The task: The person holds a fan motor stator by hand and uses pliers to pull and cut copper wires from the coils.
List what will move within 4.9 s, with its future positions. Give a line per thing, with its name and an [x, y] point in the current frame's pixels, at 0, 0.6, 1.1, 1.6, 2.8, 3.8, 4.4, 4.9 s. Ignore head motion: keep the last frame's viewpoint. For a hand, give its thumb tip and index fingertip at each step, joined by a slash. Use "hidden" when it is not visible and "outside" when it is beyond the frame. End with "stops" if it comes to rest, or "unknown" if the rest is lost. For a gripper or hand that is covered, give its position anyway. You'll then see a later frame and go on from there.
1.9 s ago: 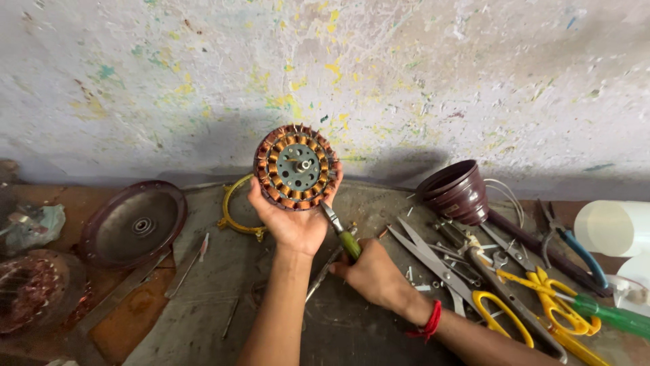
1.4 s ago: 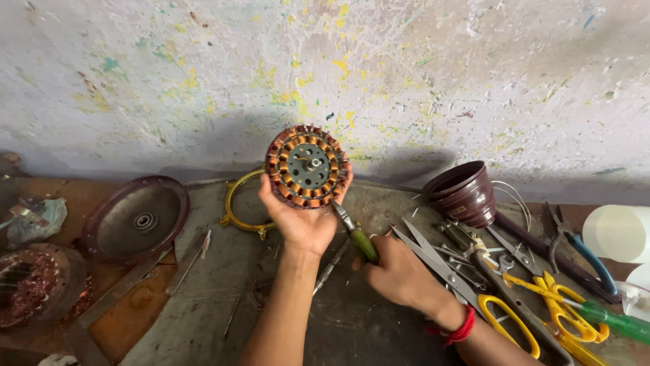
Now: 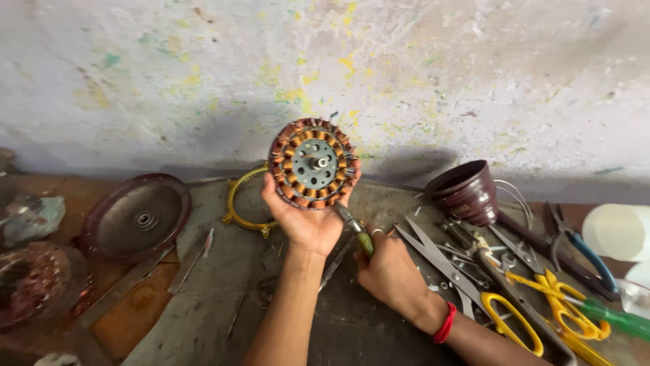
copper-wound fan motor stator: [313, 164] [330, 168] [348, 173] [327, 169] [322, 166] [313, 164] [313, 164] [321, 166]
green-handled cutting pliers: [364, 239] [374, 249] [379, 256] [373, 252] [370, 244] stops
left hand: [266, 175]/[306, 143] [286, 168]/[334, 146] [316, 169]/[352, 152] [283, 174]/[326, 149] [281, 169]/[321, 145] [268, 172]/[304, 142] [269, 169]/[308, 143] [284, 167]/[324, 146]
right hand: [361, 255]/[368, 245] [380, 266]/[376, 270] [389, 269]/[376, 269] [387, 278]/[363, 257] [368, 273]/[351, 252] [356, 274]/[355, 255] [375, 270]/[360, 270] [368, 265]/[369, 273]

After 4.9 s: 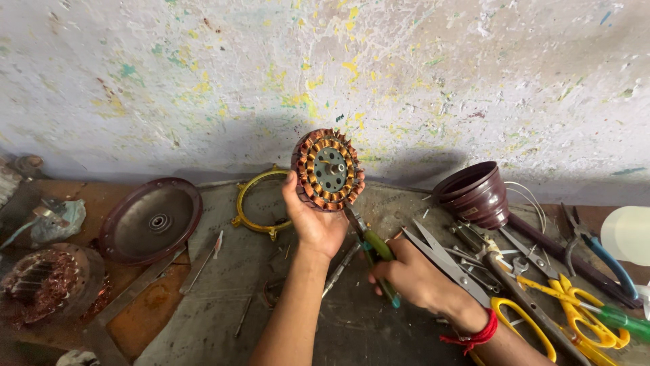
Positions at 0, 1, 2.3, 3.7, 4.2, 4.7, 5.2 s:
copper-wound fan motor stator: [326, 170] [313, 168] [333, 172] [319, 170] stops
left hand: [289, 171]/[329, 150] [270, 181]/[302, 147] [298, 177]/[334, 150] [278, 176]/[312, 150] [281, 175]/[312, 150] stops
right hand: [373, 268]/[374, 277] [351, 258]/[363, 260] [360, 268]/[380, 277] [382, 272]/[366, 265] [382, 269]/[373, 268] stops

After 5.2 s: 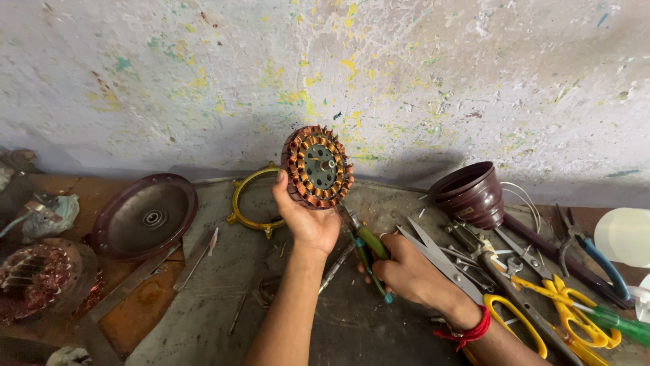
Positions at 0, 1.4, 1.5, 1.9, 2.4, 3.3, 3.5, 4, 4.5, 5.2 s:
copper-wound fan motor stator: [317, 167] [317, 167] [316, 168] [316, 169] [319, 168] [313, 164] [300, 165] [310, 165] [323, 168] [318, 169]
green-handled cutting pliers: [367, 244] [365, 245] [364, 245] [365, 245] [365, 247] [367, 241] [365, 231] [370, 241] [370, 246] [361, 243]
left hand: [281, 173]/[311, 149] [281, 172]/[312, 148] [280, 173]/[309, 149] [280, 173]/[311, 148] [281, 174]/[316, 147] [268, 178]/[304, 142] [252, 184]/[290, 142] [268, 176]/[305, 142] [288, 175]/[319, 148] [280, 182]/[310, 149]
right hand: [378, 266]/[366, 269] [373, 269]/[363, 273] [374, 269]/[364, 272] [375, 268]/[365, 272] [360, 265]/[362, 271] [367, 253]/[373, 247] [376, 245]/[378, 225] [377, 267]/[361, 259] [369, 267]/[361, 265] [350, 275]/[360, 265]

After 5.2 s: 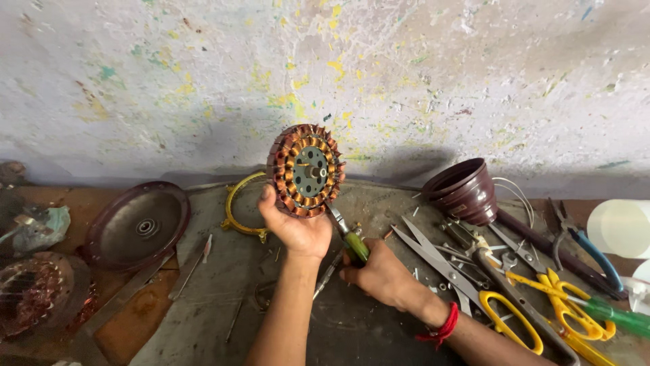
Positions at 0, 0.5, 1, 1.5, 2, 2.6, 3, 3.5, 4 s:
copper-wound fan motor stator: [305, 171] [307, 168] [295, 169] [299, 174] [299, 172] [295, 171] [306, 173] [302, 174] [286, 174]
green-handled cutting pliers: [352, 243] [353, 244] [354, 238] [360, 237] [352, 254] [353, 246] [354, 247] [352, 250] [340, 267]
left hand: [266, 186]/[297, 151] [265, 201]/[281, 152] [256, 189]/[284, 151] [259, 186]/[291, 153] [252, 180]/[293, 150] [247, 180]/[290, 149] [259, 180]/[305, 152] [247, 184]/[297, 154] [241, 189]/[287, 148]
right hand: [342, 276]/[352, 266] [326, 272]/[354, 274] [353, 257]/[362, 248] [372, 259]/[367, 241] [366, 277]/[342, 270] [366, 273]/[344, 261] [371, 270]/[348, 261] [369, 283]/[337, 258] [371, 288]/[314, 272]

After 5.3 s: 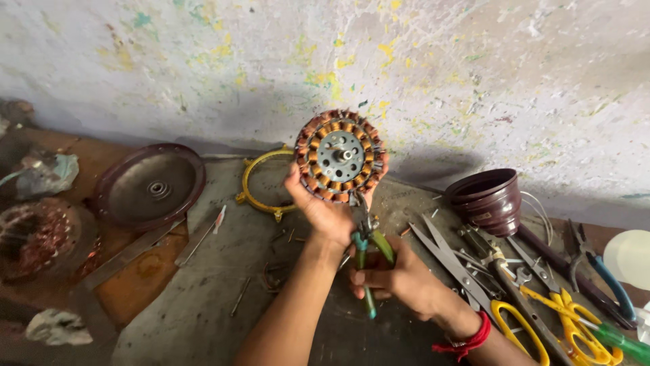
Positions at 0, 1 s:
right hand: [355, 279]/[354, 258] [383, 291]/[333, 256]

